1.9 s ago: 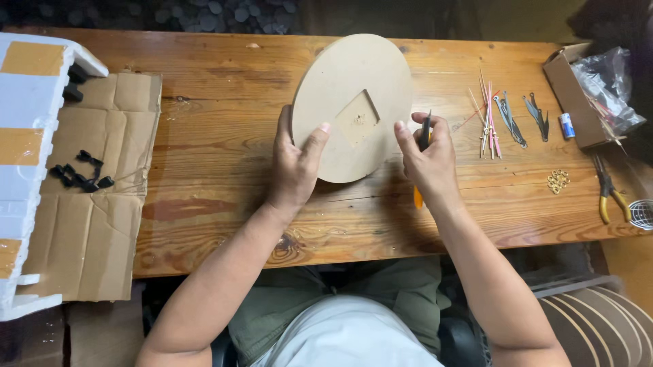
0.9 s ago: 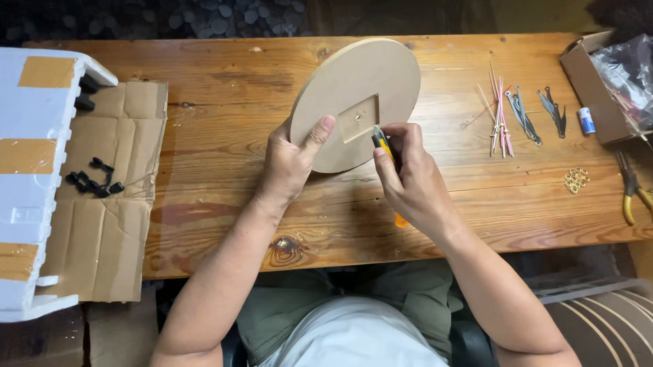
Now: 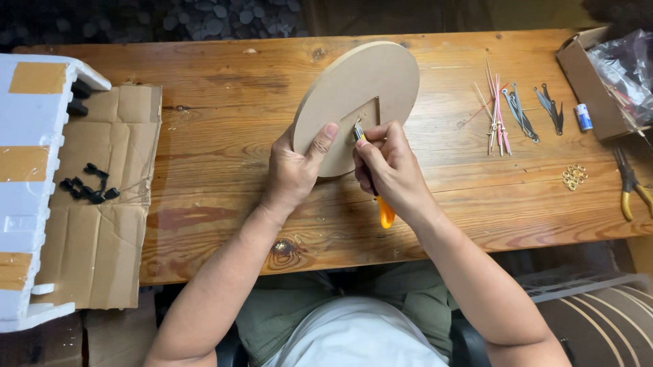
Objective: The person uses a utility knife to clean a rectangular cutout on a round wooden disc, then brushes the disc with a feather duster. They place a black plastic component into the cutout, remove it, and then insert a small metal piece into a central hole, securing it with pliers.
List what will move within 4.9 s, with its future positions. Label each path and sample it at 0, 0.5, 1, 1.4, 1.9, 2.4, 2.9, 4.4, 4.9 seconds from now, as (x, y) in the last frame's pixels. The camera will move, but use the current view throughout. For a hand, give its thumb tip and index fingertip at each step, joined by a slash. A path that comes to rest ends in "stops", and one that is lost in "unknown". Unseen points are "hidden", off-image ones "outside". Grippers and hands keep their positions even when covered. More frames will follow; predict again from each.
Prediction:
round wooden disc with rectangular cutout: (355, 109) (360, 111) (359, 112) (352, 111) (348, 113) (347, 116) (341, 116) (345, 117) (348, 119)
orange and black utility knife: (372, 175) (383, 174) (381, 175) (380, 164) (385, 139) (383, 137) (382, 129) (406, 147) (395, 143)
left hand: (332, 121)/(328, 125) (338, 130)/(334, 125) (337, 131)/(334, 122) (330, 121)/(328, 122) (325, 116)/(325, 124) (325, 116)/(325, 124) (325, 113)/(323, 126) (334, 135)/(332, 139) (337, 137)/(336, 137)
right hand: (362, 143)/(362, 134) (367, 135)/(369, 133) (366, 138)/(367, 136) (371, 149)/(378, 134) (374, 129)/(376, 117) (372, 130)/(372, 121) (383, 132)/(376, 125) (388, 142)/(374, 134) (386, 140)/(372, 130)

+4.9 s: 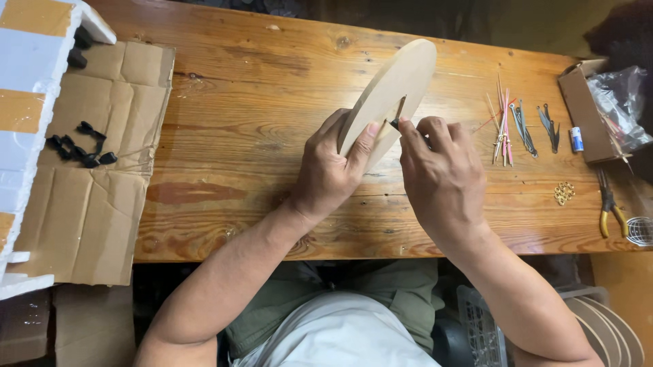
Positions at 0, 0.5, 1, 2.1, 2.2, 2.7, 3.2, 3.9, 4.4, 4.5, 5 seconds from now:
round wooden disc with rectangular cutout: (388, 108) (386, 108) (388, 107) (390, 106) (390, 107) (371, 111) stops
orange and black utility knife: (423, 140) (411, 130) (426, 146) (412, 169) (418, 170) (419, 122) (422, 109) (420, 112) (423, 120) (423, 122) (394, 128)
left hand: (375, 125)/(370, 126) (376, 124)/(369, 125) (374, 124)/(366, 129) (376, 127)/(368, 129) (376, 126)/(367, 128) (355, 102)/(348, 117) (346, 104)/(344, 99) (346, 105)/(344, 102) (347, 107)/(346, 101) (353, 97)/(343, 113) (354, 96)/(344, 111)
right hand: (414, 136)/(402, 124) (411, 135)/(404, 121) (406, 133)/(402, 123) (401, 138)/(391, 141) (403, 137)/(394, 139) (409, 123)/(405, 109) (399, 112)/(389, 113) (398, 112)/(385, 118) (403, 117)/(384, 119) (399, 119)/(393, 116) (395, 129)/(394, 119)

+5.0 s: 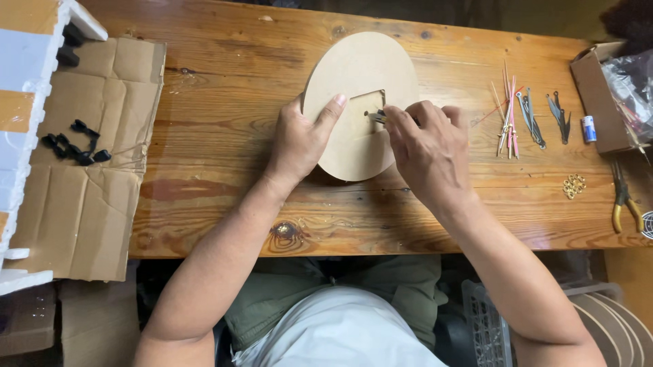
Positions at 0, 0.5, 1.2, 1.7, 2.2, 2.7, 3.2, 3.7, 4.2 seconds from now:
round wooden disc with rectangular cutout: (362, 107) (362, 106) (364, 106) (368, 107) (370, 100) (365, 81) (393, 125) (375, 100) (375, 101)
orange and black utility knife: (390, 120) (385, 123) (388, 121) (406, 135) (404, 158) (441, 132) (473, 96) (412, 139) (405, 137)
left hand: (346, 88)/(337, 104) (345, 91)/(336, 108) (350, 92)/(339, 112) (351, 95)/(339, 117) (352, 97)/(342, 120) (331, 80)/(332, 84) (354, 107)/(368, 107) (351, 91)/(342, 112) (354, 92)/(341, 120)
right hand: (391, 121)/(389, 111) (390, 125)/(386, 115) (397, 124)/(391, 122) (390, 130)/(388, 127) (389, 125)/(381, 136) (412, 111)/(436, 115) (442, 95)/(463, 92) (399, 134)/(409, 123) (393, 128)/(399, 126)

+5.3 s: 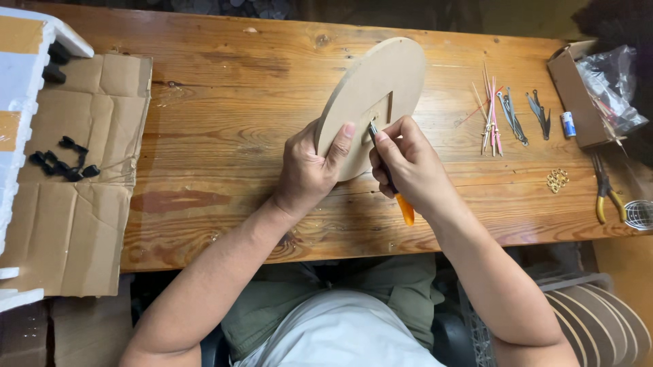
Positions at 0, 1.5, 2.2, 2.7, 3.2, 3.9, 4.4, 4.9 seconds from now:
round wooden disc with rectangular cutout: (370, 109) (350, 99) (324, 87) (305, 79) (273, 53) (200, 14) outside outside
orange and black utility knife: (391, 175) (441, 151) (497, 172) (500, 182) stops
dark feather duster: (629, 37) (629, 37) (629, 37) outside (571, 73) (301, 36) (347, 59) (272, 97)
left hand: (351, 123)/(341, 141) (321, 95)/(321, 118) (290, 78)/(290, 84) (263, 84)/(268, 73) (240, 57)/(252, 65) (182, 22)/(199, 30) outside/(183, 5) (166, 9)/(171, 3)
right hand: (380, 135)/(378, 139) (420, 139)/(422, 130) (477, 172)/(479, 159) outside unknown

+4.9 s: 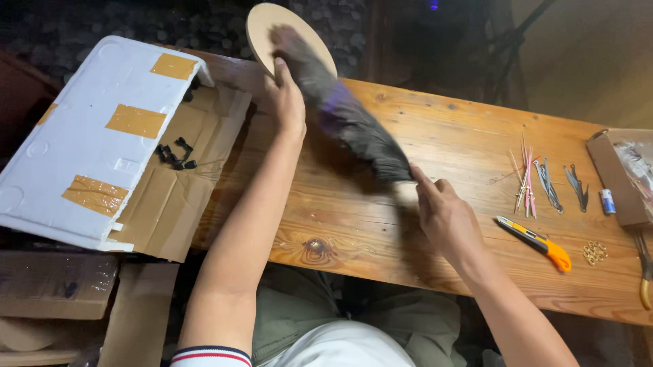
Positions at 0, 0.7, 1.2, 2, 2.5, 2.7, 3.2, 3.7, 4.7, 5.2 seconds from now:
round wooden disc with rectangular cutout: (292, 47) (292, 68) (312, 77) (340, 101) (377, 138) (371, 171) (370, 171) (368, 172) (374, 172) (384, 176)
dark feather duster: (352, 122) (387, 105) (342, 140) (420, 112) (478, 117) (450, 136) (367, 208) (433, 144) hidden hidden
left hand: (277, 63)/(279, 60) (269, 64)/(271, 73) (263, 75)/(275, 80) (283, 90)/(308, 90) (352, 159)/(365, 141) (349, 181)/(376, 183) (324, 167)/(357, 153) (353, 199)/(357, 154) (356, 201)/(374, 192) (363, 208)/(381, 194)
right hand: (423, 190)/(416, 162) (436, 187)/(429, 161) (434, 205)/(425, 175) (459, 217)/(458, 186) (516, 210)/(516, 196) (511, 227)/(509, 215) (456, 277)/(440, 239) (475, 241)/(468, 207) unknown

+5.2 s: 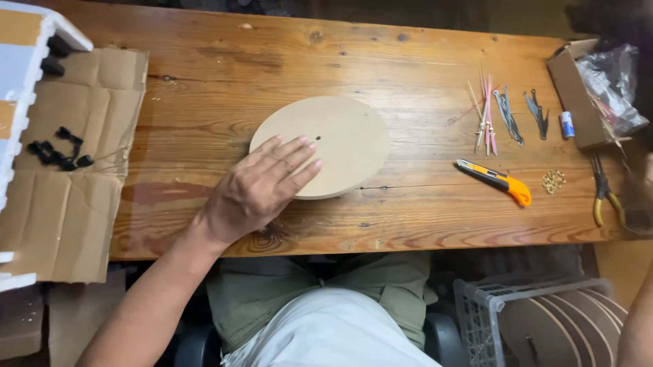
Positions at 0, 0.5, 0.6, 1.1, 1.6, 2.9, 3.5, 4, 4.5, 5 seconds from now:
round wooden disc with rectangular cutout: (319, 146) (282, 141) (282, 152) (299, 170) (314, 175) (309, 184) stops
left hand: (303, 187)/(321, 167) (222, 140)/(240, 138) (224, 149)/(241, 145) (239, 155)/(243, 154) (300, 176)/(251, 131) (186, 129)/(185, 107) (5, 111)/(37, 98) outside/(3, 93) outside outside

